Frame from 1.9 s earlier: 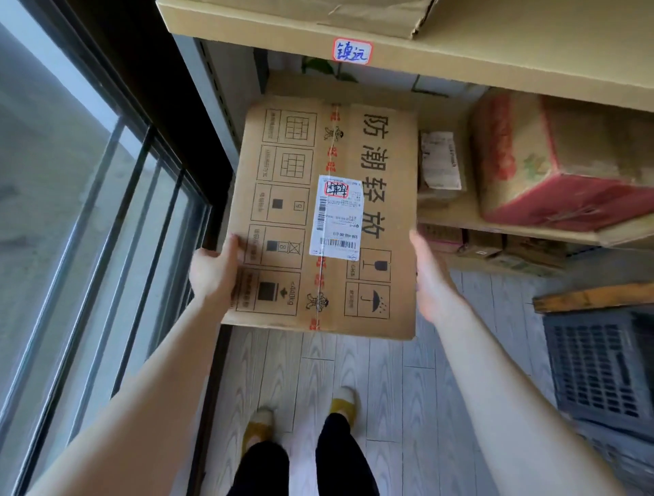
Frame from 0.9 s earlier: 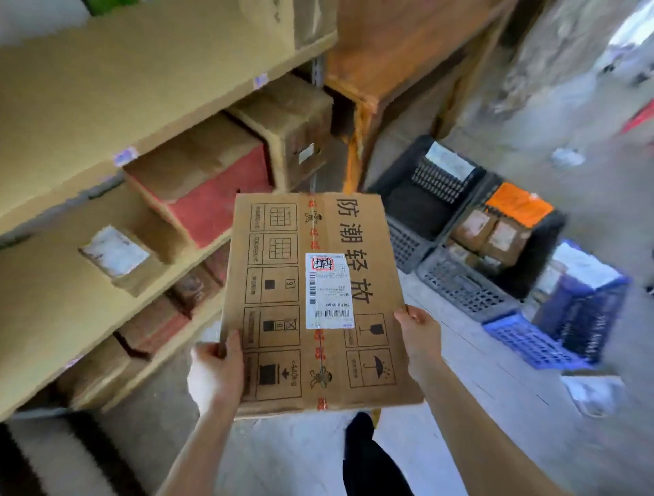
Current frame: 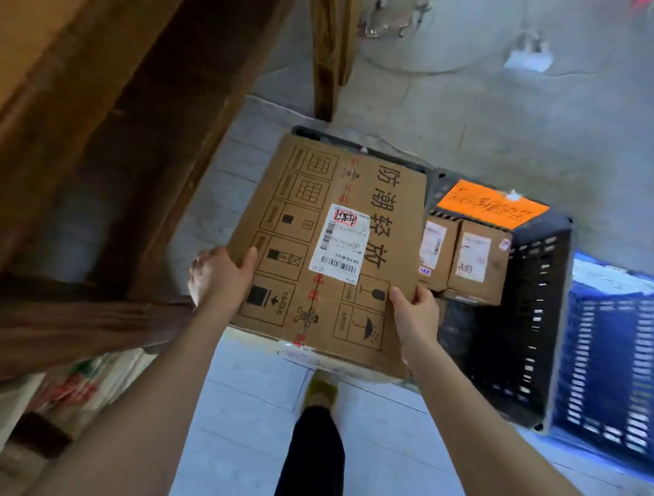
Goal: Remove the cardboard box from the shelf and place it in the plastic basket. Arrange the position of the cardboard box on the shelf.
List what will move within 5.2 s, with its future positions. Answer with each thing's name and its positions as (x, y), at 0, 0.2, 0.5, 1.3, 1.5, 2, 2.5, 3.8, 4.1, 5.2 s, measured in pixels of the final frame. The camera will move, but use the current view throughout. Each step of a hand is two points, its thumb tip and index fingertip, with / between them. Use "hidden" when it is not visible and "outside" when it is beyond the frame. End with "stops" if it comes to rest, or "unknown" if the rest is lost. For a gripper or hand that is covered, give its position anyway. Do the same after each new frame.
large flat cardboard box with black handling symbols: (329, 251) (328, 240) (332, 245) (311, 268) stops
left hand: (249, 243)/(223, 252) (264, 233)/(252, 240) (284, 257)/(271, 251) outside outside outside outside unknown
right hand: (395, 285)/(407, 279) (382, 269)/(397, 269) (369, 275)/(384, 264) outside outside outside outside outside outside outside

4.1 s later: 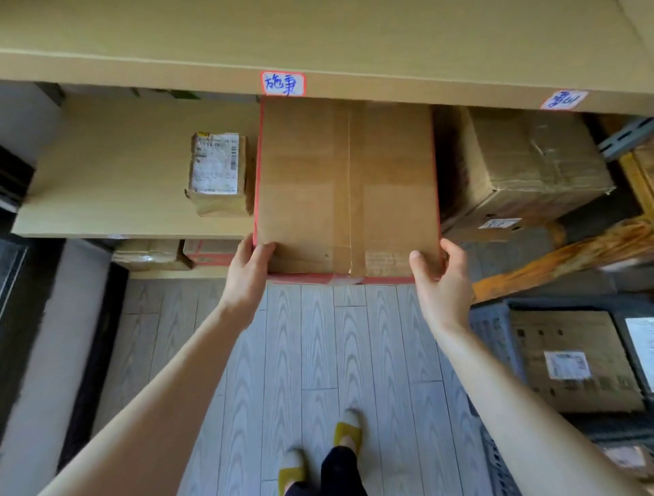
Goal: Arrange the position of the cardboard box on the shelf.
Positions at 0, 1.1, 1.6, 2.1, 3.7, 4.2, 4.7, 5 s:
large cardboard fruit box with red sides: (347, 192) (339, 222) (364, 222) (394, 230) (393, 371) outside (648, 369) outside
left hand: (269, 240)/(271, 229) (275, 274)/(250, 250) (284, 250)/(299, 235) (309, 268)/(322, 285) (289, 338)/(285, 349) (629, 359)/(587, 331) (596, 333)/(593, 307) (599, 335)/(582, 308)
right hand: (415, 250)/(440, 237) (437, 303)/(425, 303) (431, 251)/(426, 244) (498, 272)/(478, 264) (453, 441)/(417, 427) unknown

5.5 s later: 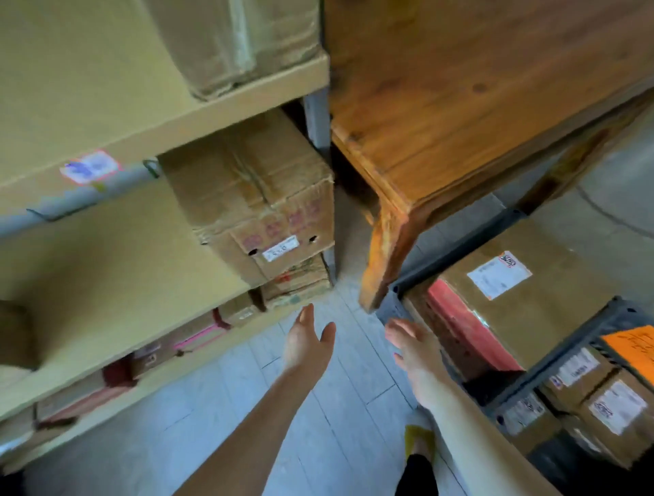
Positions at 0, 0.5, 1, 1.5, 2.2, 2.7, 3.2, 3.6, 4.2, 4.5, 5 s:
brown cardboard fruit box with purple print: (253, 194) (258, 208) (211, 234) (143, 291) (164, 288) (183, 274) (169, 288) (188, 295) (241, 230) (265, 195) (255, 180)
left hand: (329, 317)/(306, 296) (179, 253)/(167, 252) (116, 293)/(124, 280) (61, 334)/(52, 324) outside/(26, 404) (64, 388)/(98, 380) (63, 377)/(54, 374) (76, 372)/(96, 383) (158, 293)/(159, 284) (185, 208)/(190, 215) (181, 196)/(196, 205)
right hand: (386, 330)/(383, 333) (290, 194)/(305, 204) (242, 224)/(267, 230) (250, 288)/(246, 290) (228, 271)/(211, 293) (252, 282)/(266, 287) (264, 293)/(252, 306) (236, 287)/(228, 309) (295, 244)/(291, 244) (296, 172)/(300, 172) (294, 155)/(302, 163)

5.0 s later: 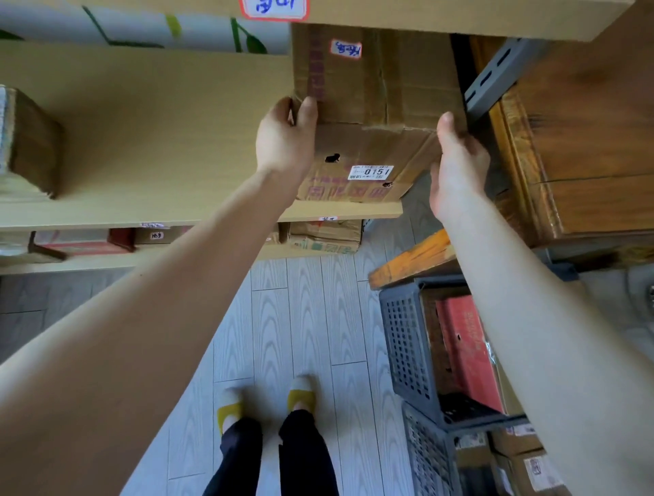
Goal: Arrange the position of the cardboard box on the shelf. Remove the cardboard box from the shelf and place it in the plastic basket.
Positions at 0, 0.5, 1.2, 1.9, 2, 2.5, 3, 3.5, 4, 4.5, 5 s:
brown cardboard fruit box with purple print: (373, 112) (359, 181) stops
cardboard box with green turtle and red print: (325, 235) (325, 235) (317, 228) (291, 242) (292, 248) (322, 242) (324, 240) (322, 237) (327, 228) stops
small brown box with white clap lettering: hidden (255, 216) (255, 216) (255, 216) (255, 216) (255, 216) (255, 216) (255, 216) (255, 216) (262, 216) (269, 217)
left hand: (306, 91)/(313, 110) (285, 250)/(286, 263) (293, 237)/(287, 239) (287, 239)/(288, 238) (293, 243)/(294, 243) (300, 257)/(295, 260) (298, 257)/(297, 259) (294, 247)/(291, 244) (273, 248)/(277, 248) (240, 235)/(243, 228) (257, 247)/(254, 236)
right hand: (451, 108)/(452, 121) (361, 253)/(354, 262) (359, 245)/(361, 248) (313, 254)/(318, 243) (302, 258)/(306, 249) (350, 257)/(352, 247) (369, 251)/(370, 244) (364, 253)/(354, 252) (332, 258)/(331, 253) (268, 225)/(268, 227) (294, 240)/(290, 235)

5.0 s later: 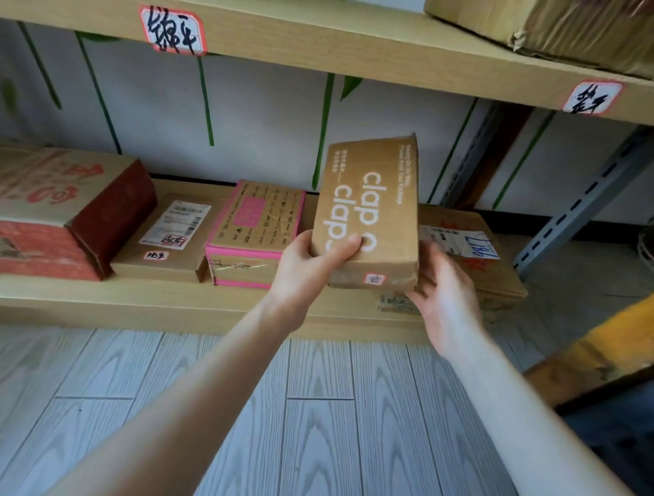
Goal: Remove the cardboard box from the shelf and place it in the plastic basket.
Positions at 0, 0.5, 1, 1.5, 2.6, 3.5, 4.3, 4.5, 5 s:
small brown box with white clap lettering: (368, 212) (357, 228) (463, 262) hidden hidden hidden hidden hidden hidden
small pink and brown box: (255, 232) (255, 232) (255, 232) (255, 232) (255, 232) (255, 232) (263, 226) (268, 243) (257, 263)
left hand: (358, 238)/(345, 230) (319, 240)/(324, 238) (417, 258)/(419, 254) unknown
right hand: (426, 241)/(416, 234) (406, 251)/(405, 235) (505, 267)/(489, 271) unknown

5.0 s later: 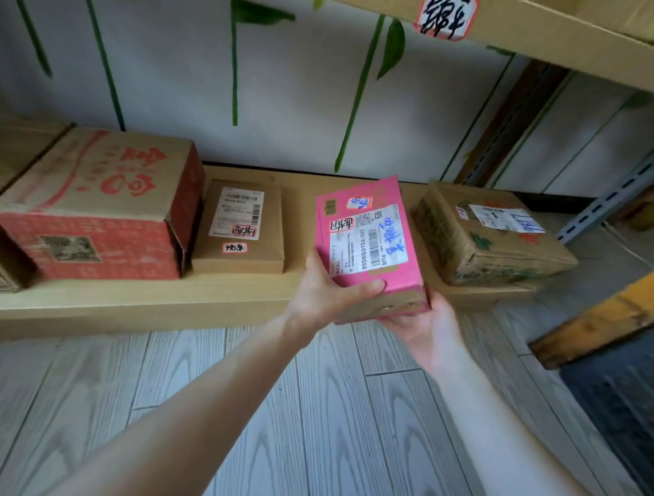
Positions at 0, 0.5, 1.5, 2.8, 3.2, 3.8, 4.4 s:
left hand: (380, 284)/(344, 251) (336, 255)/(331, 250) unknown
right hand: (417, 282)/(388, 275) (419, 288)/(402, 292) unknown

